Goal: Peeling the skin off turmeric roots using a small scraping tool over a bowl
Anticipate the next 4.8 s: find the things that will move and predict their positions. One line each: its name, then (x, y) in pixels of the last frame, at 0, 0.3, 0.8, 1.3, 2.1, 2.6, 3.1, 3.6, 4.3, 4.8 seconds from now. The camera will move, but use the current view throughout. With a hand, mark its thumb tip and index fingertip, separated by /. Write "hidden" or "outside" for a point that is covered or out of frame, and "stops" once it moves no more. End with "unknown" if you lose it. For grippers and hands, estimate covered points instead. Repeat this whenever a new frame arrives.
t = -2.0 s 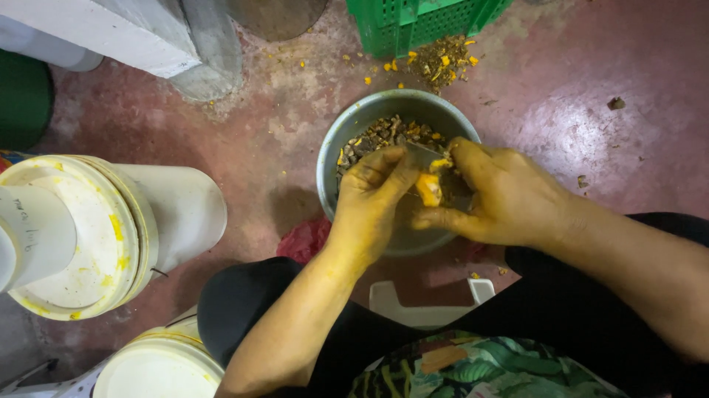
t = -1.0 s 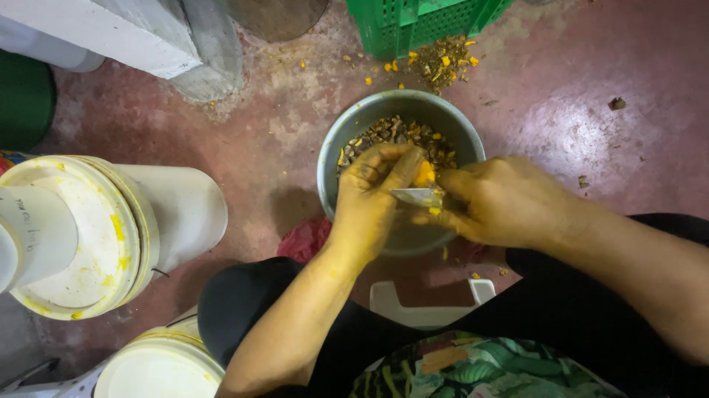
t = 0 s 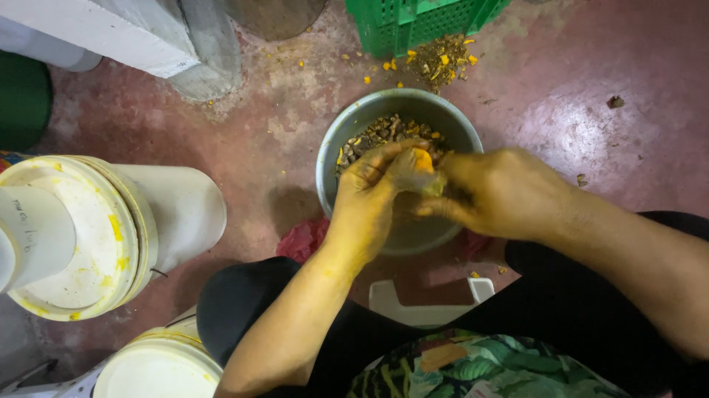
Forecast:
small knife: (423, 184) (423, 180) (427, 163) (428, 187) (422, 171) (405, 179) (406, 182) (407, 178) stops
slender peeled turmeric root: (422, 164) (421, 163) (425, 182) (421, 166) (408, 150) (406, 161) (408, 159) (404, 153) (404, 157) (402, 149)
left hand: (411, 156)/(424, 147) (410, 158)/(421, 147) (408, 156)/(424, 146) (407, 155)/(424, 147) (393, 148)/(407, 132) (392, 153)/(406, 127) (393, 156)/(398, 134) (384, 147)/(399, 121) (388, 153)/(400, 133) (386, 148)/(393, 119)
right hand: (424, 213)/(453, 188) (423, 213)/(452, 186) (419, 224)/(456, 175) (423, 216)/(448, 188) (447, 189)/(423, 138) (431, 197)/(412, 152) (430, 194)/(411, 128) (432, 193)/(413, 126) (430, 194)/(411, 130) (428, 190)/(414, 119)

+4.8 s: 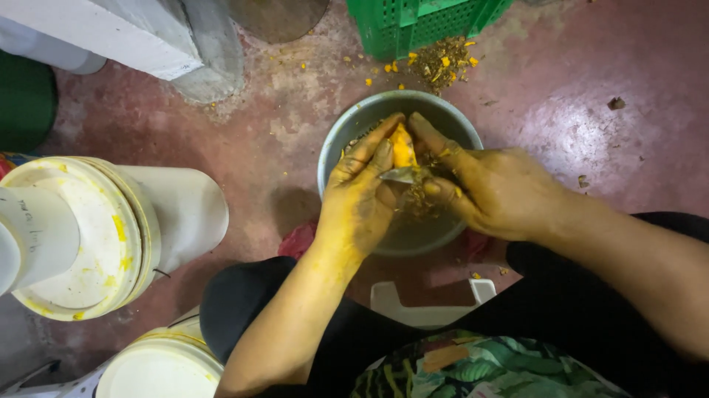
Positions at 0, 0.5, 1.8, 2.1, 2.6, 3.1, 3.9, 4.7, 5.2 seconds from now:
small knife: (405, 176) (420, 135) (419, 157) (436, 126) (437, 150) (433, 153) (461, 176) (461, 171) (470, 182)
slender peeled turmeric root: (403, 149) (436, 180) (424, 147) (430, 160) (420, 160) (416, 164) hidden hidden hidden
left hand: (387, 148)/(394, 120) (428, 168)/(439, 155) (418, 168)/(405, 146) (432, 174)/(414, 158) (424, 173)/(411, 154) (424, 179)/(407, 166) (391, 223)/(397, 208) (394, 198)/(389, 171) (383, 207)/(380, 189)
right hand: (430, 190)/(415, 119) (440, 155)/(427, 105) (438, 173)/(435, 106) (456, 149)/(442, 146) (453, 169)/(433, 118) (453, 171)/(423, 131) (455, 198)/(472, 191) (473, 198)/(461, 181) (493, 198)/(464, 183)

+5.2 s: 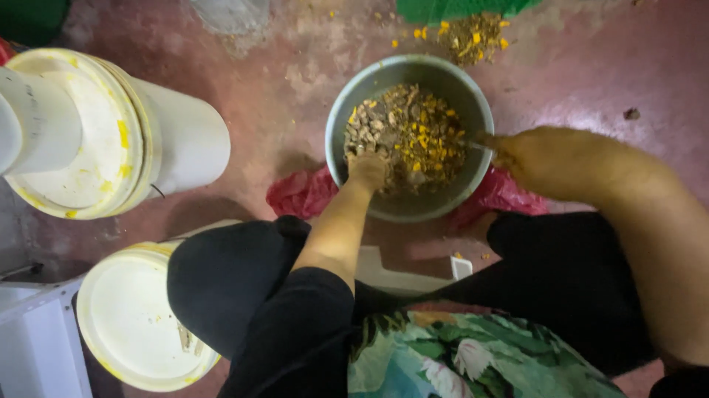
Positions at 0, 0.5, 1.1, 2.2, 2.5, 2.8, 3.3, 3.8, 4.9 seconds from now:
small knife: (474, 144) (444, 109) (426, 119) (517, 141) (436, 82) (418, 101) (431, 97) (451, 75) (468, 94)
large knobbly turmeric root: hidden (398, 134) hidden (409, 115) (379, 106) (389, 87) (408, 89) (420, 126) (442, 94)
left hand: (383, 171)/(383, 154) (378, 134)/(390, 127) (388, 164)/(386, 172) (422, 117)/(414, 103) (359, 56)/(400, 65) (367, 27)/(401, 52) (385, 38)/(424, 54) (417, 57)/(424, 62) (448, 114)/(428, 52)
right hand: (492, 160)/(468, 146) (476, 124)/(474, 123) (448, 131)/(443, 122) (518, 146)/(496, 85) (447, 116)/(452, 86) (431, 127)/(433, 113) (437, 122)/(449, 119) (417, 121)/(439, 108) (481, 64)/(444, 80)

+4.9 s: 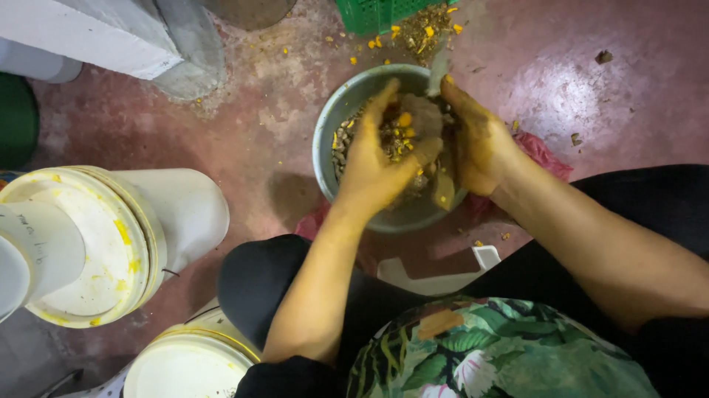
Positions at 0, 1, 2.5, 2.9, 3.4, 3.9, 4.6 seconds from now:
small knife: (442, 111) (387, 150) (427, 146) (388, 145) (391, 137) (391, 141) (391, 146)
large knobbly turmeric root: (417, 119) (374, 125) (365, 136) (372, 138) (379, 130) (386, 139) (375, 137)
left hand: (429, 138)/(391, 84) (343, 100)/(373, 93) (345, 109)/(361, 102) (361, 101)/(359, 100) (375, 120)/(361, 113) (401, 134)/(383, 134) (355, 103)/(365, 115)
right hand: (445, 81)/(415, 103) (402, 164)/(412, 89) (411, 134)/(406, 129) (403, 159)/(404, 111) (406, 147)/(402, 115) (403, 134)/(390, 127) (401, 153)/(403, 116)

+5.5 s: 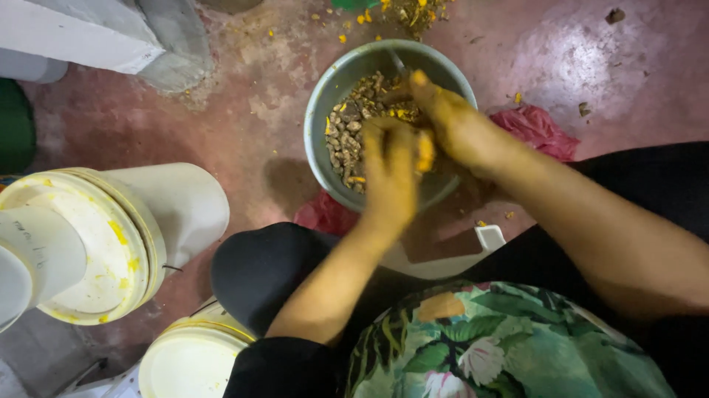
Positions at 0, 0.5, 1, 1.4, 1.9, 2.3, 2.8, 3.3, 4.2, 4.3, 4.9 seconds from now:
small knife: (401, 69) (375, 148) (407, 71) (371, 142) (405, 92) (415, 84) (405, 98) (409, 103) (410, 97) (412, 94) (417, 94)
large knobbly turmeric root: (421, 151) (386, 134) (426, 164) (359, 122) (368, 127) (380, 133) (389, 137) (392, 141) (391, 132) stops
left hand: (401, 134)/(400, 136) (376, 128)/(380, 109) (393, 131)/(405, 129) (331, 86)/(362, 102) (345, 97)/(363, 95) (346, 104)/(348, 94) (330, 114)/(406, 116) (332, 116)/(386, 92) (345, 106)/(411, 107) (340, 110)/(410, 104) (337, 125)/(402, 92)
right hand: (416, 87)/(389, 110) (385, 155)/(390, 91) (414, 87)/(400, 102) (389, 150)/(392, 103) (419, 115)/(407, 108) (416, 112)/(429, 110) (385, 160)/(418, 115) (384, 155)/(412, 118) (380, 151)/(418, 116) (380, 150)/(418, 114) (388, 152)/(418, 119)

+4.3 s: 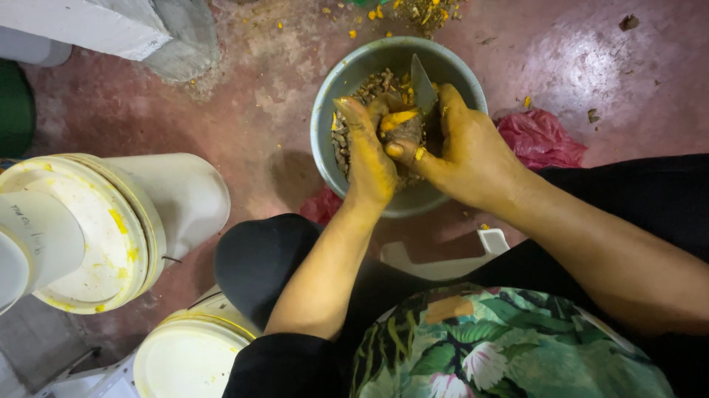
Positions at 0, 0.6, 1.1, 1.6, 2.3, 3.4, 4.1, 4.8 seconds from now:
small knife: (423, 87) (428, 87) (420, 103) (417, 111) (444, 71) (398, 116) (408, 108) (398, 115)
large knobbly turmeric root: (402, 126) (404, 129) (405, 132) (406, 134) (395, 104) (388, 124) (398, 122) (391, 104)
left hand: (348, 101)/(419, 97) (345, 118)/(412, 85) (385, 99)/(420, 108) (379, 100)/(410, 101) (372, 83)/(380, 88) (365, 116)/(354, 96) (372, 103)/(370, 90) (371, 99)/(381, 110)
right hand: (388, 145)/(428, 108) (396, 147)/(427, 113) (395, 138)/(428, 123) (401, 139)/(434, 136) (438, 108)/(427, 85) (407, 137)/(397, 90) (403, 118)/(390, 97) (406, 127)/(395, 89)

